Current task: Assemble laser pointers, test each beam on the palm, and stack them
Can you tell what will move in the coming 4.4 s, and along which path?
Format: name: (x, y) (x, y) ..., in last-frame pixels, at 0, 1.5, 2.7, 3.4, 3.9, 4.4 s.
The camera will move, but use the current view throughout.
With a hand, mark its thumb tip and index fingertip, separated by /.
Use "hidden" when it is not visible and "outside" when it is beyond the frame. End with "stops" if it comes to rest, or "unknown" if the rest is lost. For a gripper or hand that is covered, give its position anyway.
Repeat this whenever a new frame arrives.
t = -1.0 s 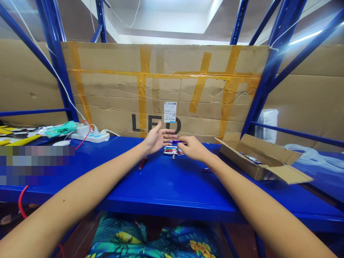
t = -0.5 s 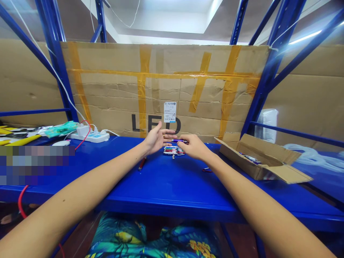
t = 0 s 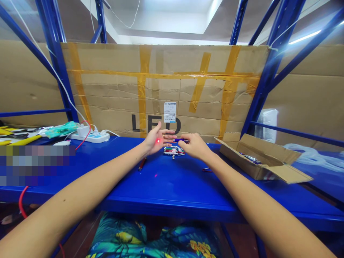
blue laser pointer: (180, 140) (179, 140) (173, 143) (172, 146) stops
left hand: (160, 121)/(175, 133) (163, 121)/(175, 134) (170, 143)/(171, 142) (170, 146)/(172, 146) (169, 143)/(170, 143) (149, 164)/(147, 161)

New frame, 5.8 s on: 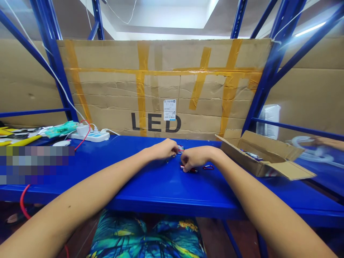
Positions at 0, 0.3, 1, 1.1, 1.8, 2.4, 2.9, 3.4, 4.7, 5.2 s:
red laser pointer: (187, 168) (187, 169) (185, 153) (184, 152) (183, 149) (182, 148) (182, 149) (182, 148) stops
right hand: (186, 171)/(189, 170) (186, 172)/(189, 170) (187, 159)/(186, 159) (186, 156)/(185, 157) (183, 152)/(181, 153) (187, 150)/(181, 151) (187, 154)/(182, 154) (184, 156)/(182, 155) (182, 154)/(181, 155) (181, 149)/(180, 148)

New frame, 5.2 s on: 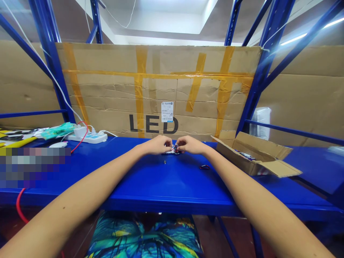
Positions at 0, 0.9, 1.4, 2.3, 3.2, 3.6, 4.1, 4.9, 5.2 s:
red laser pointer: (179, 146) (178, 143) (180, 139) (178, 140) (177, 142) (178, 142) (177, 141) (173, 135) (167, 137)
left hand: (170, 150)/(170, 150) (172, 143)/(172, 143) (173, 140)/(171, 141) (176, 140)/(173, 141) (175, 143)/(172, 143) (174, 144)/(173, 144) (174, 143)/(173, 144) (174, 137)/(171, 136) (168, 129)/(167, 128)
right hand: (179, 150)/(177, 149) (177, 145)/(174, 148) (179, 141)/(177, 140) (177, 140)/(176, 143) (180, 143)/(177, 143) (178, 142)/(177, 144) (177, 141)/(177, 146) (176, 132)/(176, 137) (189, 153)/(203, 159)

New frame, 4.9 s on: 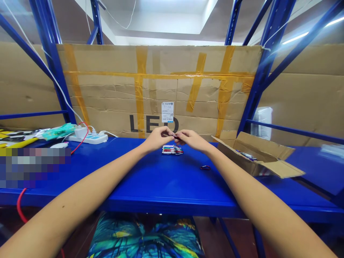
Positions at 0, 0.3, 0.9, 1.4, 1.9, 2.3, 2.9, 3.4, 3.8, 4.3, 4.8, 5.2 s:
red laser pointer: (174, 135) (167, 137) (171, 143) (173, 143) (172, 142) (173, 141) (172, 140) (174, 142) (175, 139) (176, 137) (173, 140) (174, 141)
end cap with keychain clip: (205, 168) (205, 168) (185, 157) (182, 143) (179, 142) (178, 140) (180, 139) hidden hidden hidden hidden hidden
left hand: (174, 137)/(171, 136) (168, 129)/(167, 129) (177, 148)/(178, 147) (177, 144)/(176, 147) (176, 145)/(174, 145) (173, 144)/(175, 143) (170, 142)/(170, 141) (176, 137)/(172, 145) (160, 120)/(170, 128) (167, 126)/(174, 134) (165, 125)/(176, 137) (159, 122)/(173, 132)
right hand: (177, 132)/(176, 137) (190, 154)/(203, 159) (190, 163)/(188, 161) (180, 143)/(182, 143) (180, 142)/(182, 141) (180, 143)/(180, 144) (182, 139)/(182, 141) (174, 142)/(176, 146) (178, 139)/(180, 141) (180, 136)/(181, 138) (176, 142)/(176, 146) (176, 140)/(179, 145)

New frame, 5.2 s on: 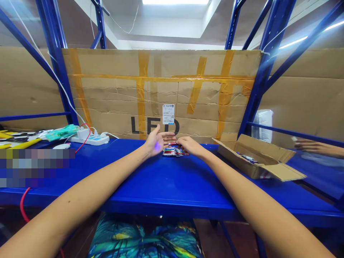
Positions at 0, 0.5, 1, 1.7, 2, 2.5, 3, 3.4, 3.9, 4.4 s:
right hand: (177, 142)/(180, 147) (178, 140)/(184, 145) (177, 139)/(183, 146) (177, 139)/(183, 145) (178, 138)/(184, 144) (177, 138)/(183, 145) (178, 138)/(184, 145) (180, 138)/(187, 143) stops

